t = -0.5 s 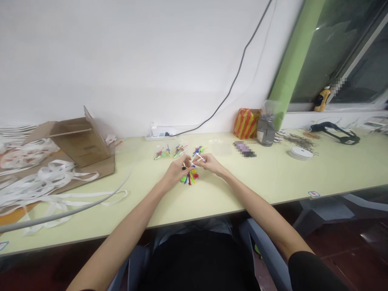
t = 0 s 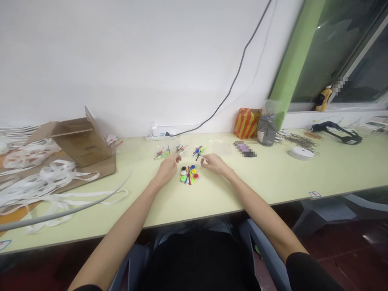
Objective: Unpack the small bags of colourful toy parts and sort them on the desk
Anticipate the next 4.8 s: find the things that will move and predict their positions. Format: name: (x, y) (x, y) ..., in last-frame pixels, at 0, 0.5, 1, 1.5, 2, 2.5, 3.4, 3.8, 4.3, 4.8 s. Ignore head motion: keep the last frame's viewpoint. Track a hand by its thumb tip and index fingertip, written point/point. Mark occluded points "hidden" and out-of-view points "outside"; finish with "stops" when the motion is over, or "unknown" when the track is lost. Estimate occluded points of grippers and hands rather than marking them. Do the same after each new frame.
white plastic stick: (203, 161) (206, 157) (207, 170) (208, 170) (208, 171) (208, 173) (204, 174) stops
black plastic stick: (198, 155) (198, 155) (198, 155) (198, 155) (198, 155) (198, 155) (198, 155) (198, 155) (198, 155) (194, 148)
left hand: (175, 163)/(181, 161) (173, 169)/(176, 171) (173, 169)/(176, 171) (172, 169)/(176, 171) (172, 170)/(176, 171) (172, 169)/(177, 171) (172, 169)/(176, 171) (172, 170)/(177, 171) (173, 169)/(177, 171) (184, 162)/(189, 158)
right hand: (201, 164)/(202, 164) (202, 158)/(201, 160) (205, 166)/(206, 166) (209, 167)/(210, 166) (209, 169)/(208, 169) (208, 171)/(206, 170) (205, 172)/(205, 172) (204, 172)/(205, 172) (205, 159)/(200, 160) (202, 155)/(196, 149)

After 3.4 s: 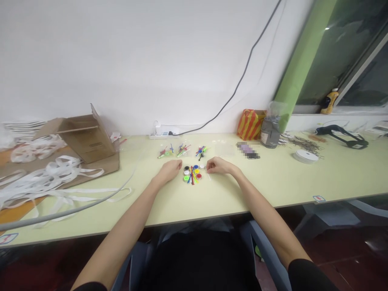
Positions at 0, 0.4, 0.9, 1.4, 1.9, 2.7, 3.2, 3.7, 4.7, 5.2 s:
black plastic stick: (201, 155) (201, 155) (201, 155) (198, 147) (191, 154) (193, 161) (192, 159) (193, 160) stops
black plastic disc: (201, 154) (201, 154) (201, 154) (199, 147) (191, 153) (192, 161) (190, 160) (191, 161) stops
left hand: (175, 168)/(179, 170) (175, 169)/(179, 170) (176, 168)/(180, 170) (187, 162)/(192, 158) (191, 157)/(187, 150) (194, 164)/(192, 162) (194, 162)/(190, 160) (195, 164)/(191, 161) stops
right hand: (208, 172)/(208, 172) (207, 172)/(207, 172) (207, 159)/(203, 159) (206, 155)/(200, 149) (200, 159)/(194, 156) (195, 162)/(197, 161) (206, 159)/(208, 159) (204, 162)/(208, 161) (203, 157)/(207, 157) (213, 159)/(220, 159)

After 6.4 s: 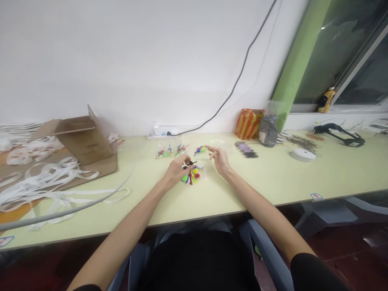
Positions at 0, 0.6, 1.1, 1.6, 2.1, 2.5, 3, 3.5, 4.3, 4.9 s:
black plastic stick: (193, 162) (193, 162) (192, 161) (192, 158) (203, 160) (209, 162) (210, 171) (208, 171) stops
black plastic disc: (190, 163) (190, 162) (190, 162) (191, 163) (185, 162) (184, 162) (184, 162) (184, 162) (199, 159) (201, 170)
left hand: (194, 166)/(190, 164) (194, 165)/(190, 164) (194, 165)/(194, 165) (196, 166)/(193, 167) (189, 161)/(188, 164) (188, 160)/(187, 163) (187, 160)/(186, 163) (189, 161)/(187, 164) (190, 160)/(190, 159) (172, 164)/(172, 166)
right hand: (214, 150)/(209, 154) (206, 160)/(208, 157) (193, 163)/(195, 161) (192, 162)/(194, 163) (202, 156)/(203, 157) (208, 166)/(213, 165) (212, 171)/(212, 171) (211, 173)/(210, 173) (200, 162)/(200, 161) (204, 171)/(203, 170)

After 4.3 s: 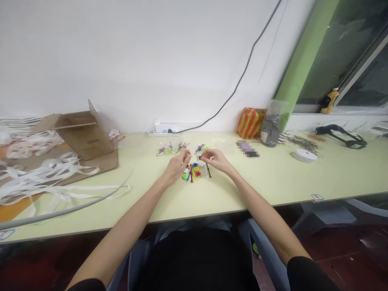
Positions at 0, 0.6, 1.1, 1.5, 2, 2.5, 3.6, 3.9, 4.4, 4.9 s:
black plastic disc: (201, 158) (202, 168) stops
green plastic stick: (204, 149) (204, 149) (204, 149) (204, 149) (204, 149) (205, 149) (211, 152) (196, 156) (193, 160) (203, 153)
green plastic disc: (204, 148) (204, 148) (204, 148) (204, 148) (204, 148) (205, 149) (211, 152) (195, 156) (192, 161) (186, 159)
left hand: (191, 158)/(191, 157) (173, 162)/(173, 164) (173, 163)/(173, 164) (173, 163)/(173, 164) (173, 163)/(174, 164) (173, 163)/(173, 164) (184, 160)/(185, 161) (194, 160)/(195, 152) (196, 164)/(191, 164) (190, 158)/(189, 161)
right hand: (201, 160)/(201, 160) (205, 169)/(203, 168) (205, 165)/(204, 165) (209, 165)/(204, 165) (213, 159)/(206, 155) (211, 156)/(205, 150) (210, 152)/(207, 151) (197, 155)/(195, 155) (193, 160)/(196, 160) (203, 153)/(205, 156)

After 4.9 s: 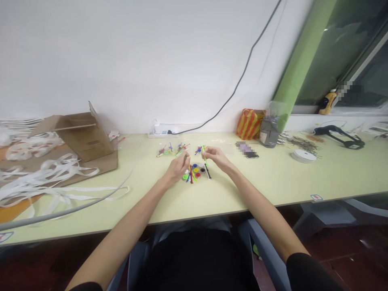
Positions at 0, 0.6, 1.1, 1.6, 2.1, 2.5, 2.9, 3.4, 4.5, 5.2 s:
green plastic stick: (203, 154) (213, 170) (212, 171) stops
green plastic disc: (186, 159) (187, 160) (187, 160) (187, 159) (187, 160) (195, 161) (203, 160) (205, 173) stops
left hand: (190, 158)/(189, 161) (190, 159)/(189, 162) (190, 159)/(190, 162) (191, 159)/(190, 161) (192, 159)/(191, 161) (198, 166)/(194, 162) (190, 157)/(191, 156) (187, 155)/(189, 155) stops
right hand: (203, 154)/(205, 156) (211, 167)/(214, 168) (213, 170)/(212, 170) (211, 171)/(209, 171) (212, 168)/(209, 167) (199, 162)/(197, 160) (200, 161)/(201, 161) (206, 174)/(205, 172) (210, 157)/(202, 152) (207, 152)/(199, 149)

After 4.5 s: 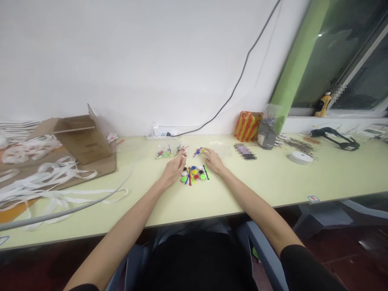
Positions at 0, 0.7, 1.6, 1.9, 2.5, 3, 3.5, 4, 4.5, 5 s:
blue plastic stick: (198, 151) (198, 148) (193, 158) (193, 159) (194, 158) (210, 168) (207, 167) (209, 170) (207, 172) (206, 172)
blue plastic disc: (198, 151) (200, 150) (193, 160) (192, 160) (188, 162) stops
left hand: (186, 159)/(188, 158) (185, 160)/(188, 158) (192, 163)/(193, 156) (193, 165)/(193, 159) (191, 162)/(191, 167) (189, 161)/(189, 164) stops
right hand: (208, 159)/(201, 154) (205, 154)/(198, 151) (193, 159)/(192, 157) (193, 158)/(194, 159) (194, 157)/(196, 161) (202, 157)/(208, 163) (206, 156)/(209, 160) (201, 159)/(209, 165) (200, 160)/(208, 167) (202, 159)/(205, 165)

